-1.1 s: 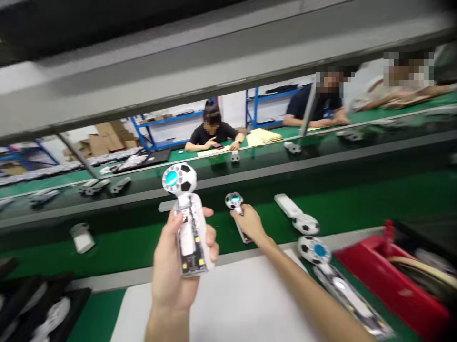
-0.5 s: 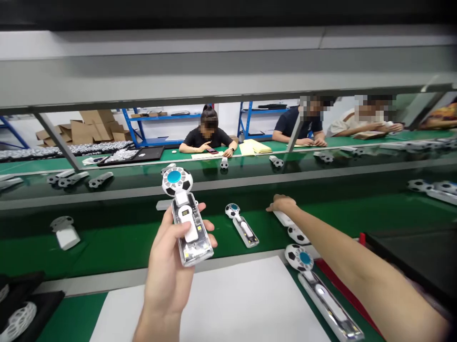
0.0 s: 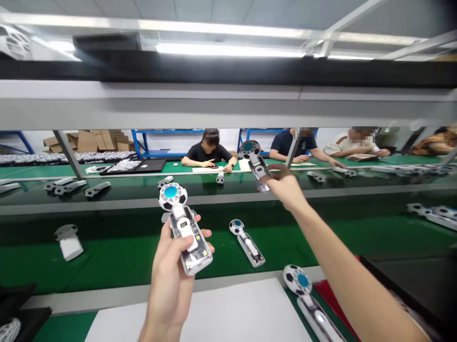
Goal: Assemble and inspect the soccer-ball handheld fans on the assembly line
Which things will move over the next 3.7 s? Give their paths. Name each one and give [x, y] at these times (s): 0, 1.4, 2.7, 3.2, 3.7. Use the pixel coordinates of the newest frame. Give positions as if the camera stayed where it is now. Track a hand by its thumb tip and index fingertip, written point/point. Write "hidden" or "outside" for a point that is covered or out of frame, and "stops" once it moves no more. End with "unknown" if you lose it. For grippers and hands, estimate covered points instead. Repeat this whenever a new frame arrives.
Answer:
soccer-ball handheld fan: [184, 228] [207, 223] [211, 221] [199, 228] [141, 249]
soccer-ball handheld fan: [256, 164] [256, 213] [255, 213] hidden hidden
left hand: [195, 229]/[190, 213] [228, 247]/[215, 210] [226, 243]/[213, 210] [213, 232]/[201, 221] [183, 231]/[171, 231]
right hand: [261, 178]/[263, 172] [255, 235]/[254, 199] [252, 231]/[251, 203] unknown

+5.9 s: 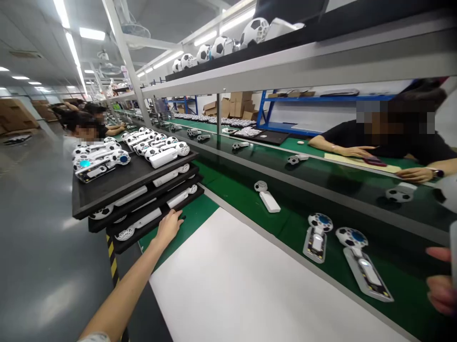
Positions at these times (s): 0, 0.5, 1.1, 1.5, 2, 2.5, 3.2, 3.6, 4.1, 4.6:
soccer-ball handheld fan: [392, 246] [456, 272] [366, 255] [343, 236] [336, 241] [341, 243] [351, 265] [346, 262] [347, 258] [347, 258]
left hand: [181, 219]/[182, 213] [212, 207]/[209, 211] [298, 207]/[290, 199] [375, 240]/[361, 237] [361, 234]/[357, 239] [365, 244]/[364, 237] [387, 281]/[349, 219] [387, 280]/[345, 216] [378, 270]/[349, 214] [394, 254]/[344, 211]

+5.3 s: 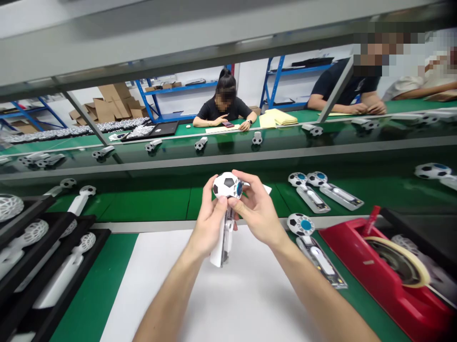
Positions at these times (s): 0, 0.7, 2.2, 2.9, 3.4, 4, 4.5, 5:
soccer-ball handheld fan: [225, 217] [227, 219] [224, 219] [231, 219] [213, 239] [223, 238] [215, 211] [210, 205]
left hand: [227, 192]/[217, 178] [232, 195]/[223, 181] [243, 207]/[221, 181] [252, 215]/[220, 176] [237, 223]/[223, 179] [242, 229]/[224, 185] [206, 188]/[227, 195] [210, 199]/[212, 197]
right hand: [228, 199]/[231, 173] [238, 198]/[231, 200] [243, 207]/[226, 178] [247, 210]/[231, 179] [233, 220]/[212, 190] [244, 201]/[232, 172] unknown

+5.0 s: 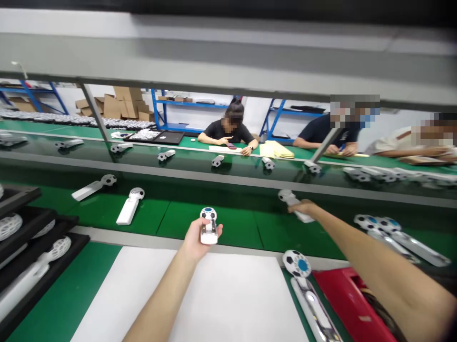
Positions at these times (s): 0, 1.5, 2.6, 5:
soccer-ball handheld fan: [208, 226] [198, 202] [213, 208] [179, 213]
soccer-ball handheld fan: hidden [262, 204] [263, 216] hidden
left hand: [210, 219]/[212, 217] [217, 220]/[195, 188] [228, 233]/[215, 196] [186, 213]/[179, 207]

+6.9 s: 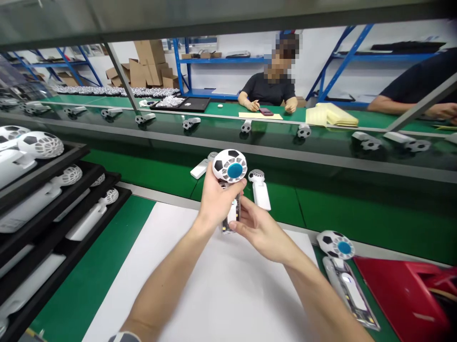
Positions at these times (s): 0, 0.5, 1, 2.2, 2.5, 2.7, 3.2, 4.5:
soccer-ball handheld fan: [237, 191] [251, 194] stops
soccer-ball handheld fan: [231, 188] [228, 187] [232, 187] [243, 178] stops
soccer-ball handheld fan: [259, 189] [259, 189] [259, 189] [307, 180] [320, 176] [335, 174] [358, 186] [325, 180]
soccer-ball handheld fan: [203, 166] hidden hidden [238, 169] [240, 167] [243, 171] [246, 171] [260, 171]
left hand: [247, 180]/[230, 170] [241, 176]/[224, 168] [243, 177]/[226, 170] [235, 179]/[231, 169] [244, 172]/[239, 169] [246, 167]/[246, 174] [242, 180]/[257, 176] [281, 197]/[257, 156]
right hand: [228, 221]/[221, 200] [224, 217]/[220, 190] [227, 216]/[222, 191] [303, 187]/[306, 185] [320, 182]/[311, 179] [335, 185]/[323, 171] [370, 209]/[330, 169] [316, 201]/[334, 159]

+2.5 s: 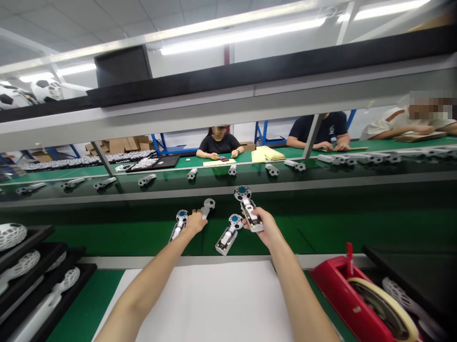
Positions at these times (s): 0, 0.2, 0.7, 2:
soccer-ball handheld fan: [248, 208] [248, 206] [237, 215] [226, 215]
soccer-ball handheld fan: [205, 211] [204, 215] [185, 219] [193, 217]
left hand: [207, 215]/[204, 213] [204, 211]/[207, 217] [176, 227]/[189, 221] [195, 234]/[189, 207]
right hand: [250, 213]/[246, 212] [250, 214]/[244, 205] [244, 228]/[229, 207] [222, 230]/[232, 199]

